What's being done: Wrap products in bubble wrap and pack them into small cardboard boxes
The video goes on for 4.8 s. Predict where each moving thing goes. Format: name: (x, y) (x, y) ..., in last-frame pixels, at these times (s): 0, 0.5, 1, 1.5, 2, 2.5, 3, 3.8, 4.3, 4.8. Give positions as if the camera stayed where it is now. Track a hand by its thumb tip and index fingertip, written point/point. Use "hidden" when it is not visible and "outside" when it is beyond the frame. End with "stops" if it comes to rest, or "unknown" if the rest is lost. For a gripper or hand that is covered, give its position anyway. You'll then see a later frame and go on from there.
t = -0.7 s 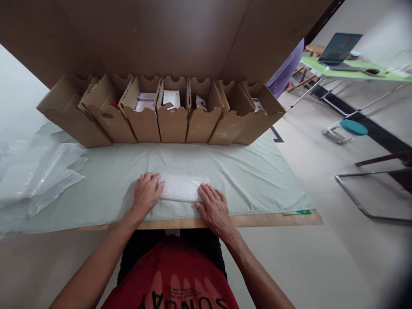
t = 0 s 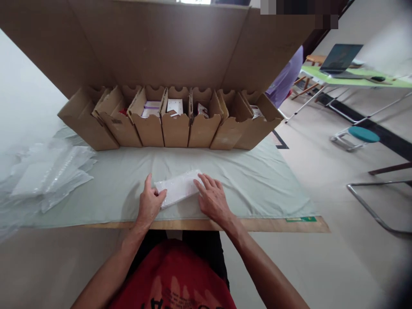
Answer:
folded bubble wrap sheet: (179, 188) (182, 197) (181, 196) (182, 189) (185, 189) (181, 194) (182, 192) (180, 194) (189, 193) (277, 102)
left hand: (164, 188)/(150, 173) (164, 215)/(162, 196) (170, 212)/(178, 210) (175, 195)/(174, 196) (171, 207)/(183, 198) (173, 200)/(176, 193) (173, 194)/(179, 186) (171, 198)/(175, 187) (183, 199)/(187, 181) (196, 198)/(202, 185)
right hand: (199, 194)/(192, 183) (192, 211)/(180, 203) (189, 213)/(182, 206) (191, 196)/(191, 206) (191, 195)/(192, 189) (189, 198)/(187, 192) (186, 185)/(187, 181) (181, 192)/(187, 189) (192, 200)/(193, 186) (287, 104)/(288, 99)

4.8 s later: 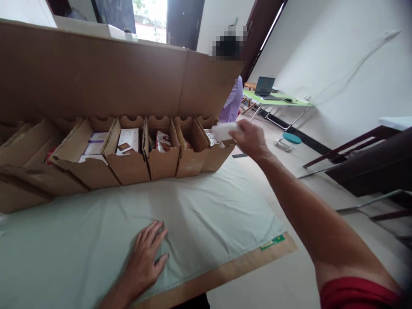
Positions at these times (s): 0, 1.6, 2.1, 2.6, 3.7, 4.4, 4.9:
folded bubble wrap sheet: (225, 131) (209, 129) hidden hidden hidden hidden hidden
small cardboard box with Super Meal packet: (215, 148) (215, 148) (215, 148) (215, 148) (215, 148) (217, 150) (208, 213)
left hand: (161, 249)/(167, 229) (159, 243)/(165, 235) (159, 242)/(166, 235) (158, 242)/(166, 235) (159, 243)/(166, 235) (155, 246)/(162, 237) (157, 276)/(154, 245)
right hand: (233, 133)/(233, 128) (206, 134)/(206, 133) unknown

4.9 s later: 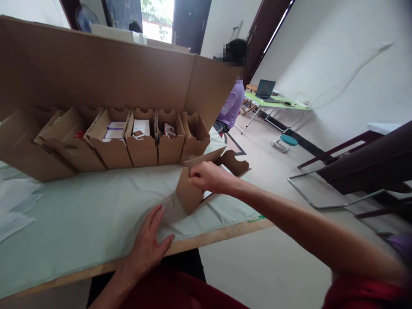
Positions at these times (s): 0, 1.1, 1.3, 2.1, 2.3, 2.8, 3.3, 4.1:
small cardboard box with Super Meal packet: (209, 180) (204, 185) (201, 186) (204, 185) (203, 187) (207, 188) (173, 184) (159, 171)
left hand: (167, 230)/(166, 208) (180, 221)/(169, 196) (184, 218)/(171, 193) (187, 203)/(190, 196) (185, 205)/(189, 193) (181, 215)/(168, 189) (152, 201)/(148, 184) (124, 194)/(122, 173)
right hand: (194, 179)/(195, 187) (210, 165)/(209, 169) (205, 174)/(197, 173) (200, 171)/(198, 172) (203, 170)/(203, 173) (244, 188)/(237, 173) (199, 203)/(199, 189) (191, 190)/(190, 176)

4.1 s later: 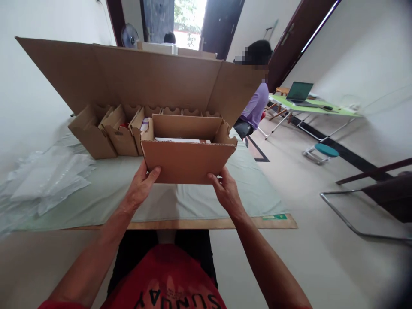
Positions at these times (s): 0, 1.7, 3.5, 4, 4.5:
small cardboard box with Super Meal packet: (188, 152) (253, 176) (240, 136) stops
clear bubble wrap sheet: hidden hidden (35, 185) (43, 178) (151, 200)
left hand: (159, 168)/(158, 155) (242, 201)/(234, 180) (52, 182)/(45, 177) (13, 181)/(19, 180) (137, 209)/(143, 205)
right hand: (210, 173)/(210, 164) (243, 200)/(250, 191) unknown

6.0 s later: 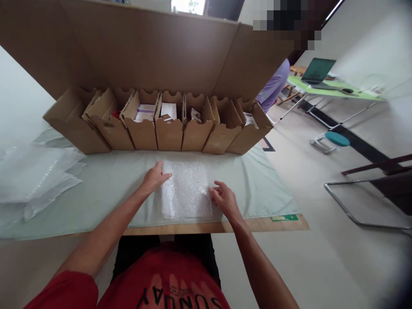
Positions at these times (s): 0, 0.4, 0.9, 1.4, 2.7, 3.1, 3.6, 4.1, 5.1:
left hand: (168, 173)/(165, 165) (185, 191)/(186, 177) (171, 173)/(174, 163) (164, 168)/(168, 167) (173, 184)/(175, 171) (169, 187)/(170, 179) (168, 177)/(169, 178) (169, 174)/(171, 173) (158, 180)/(160, 182)
right hand: (212, 187)/(213, 185) (190, 185)/(186, 175) (205, 167)/(202, 162) (204, 164)/(201, 162) (189, 182)/(187, 173) (197, 181)/(197, 172) (197, 184)/(197, 174) (198, 184)/(197, 174) (194, 183)/(192, 175)

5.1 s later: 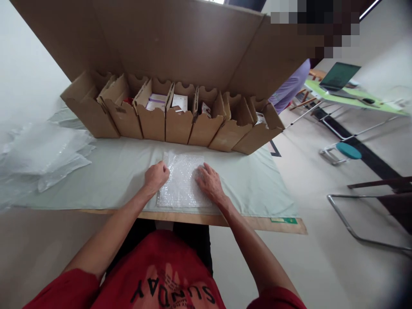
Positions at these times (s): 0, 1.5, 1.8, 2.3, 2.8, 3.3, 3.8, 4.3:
clear bubble wrap sheet: (184, 180) (184, 180) (184, 180) (184, 180) (184, 180) (184, 180) (184, 180) (184, 172)
left hand: (164, 169)/(165, 172) (180, 175)/(177, 161) (181, 176)/(176, 161) (179, 175)/(176, 161) (179, 175)/(175, 160) (179, 175)/(175, 161) (184, 189)/(183, 170) (172, 185)/(173, 188)
right hand: (198, 176)/(197, 169) (185, 172)/(183, 161) (190, 178)/(191, 163) (188, 194)/(186, 179) (171, 221)/(168, 211) (203, 205)/(200, 207) (203, 199)/(202, 203) (203, 194)/(202, 188)

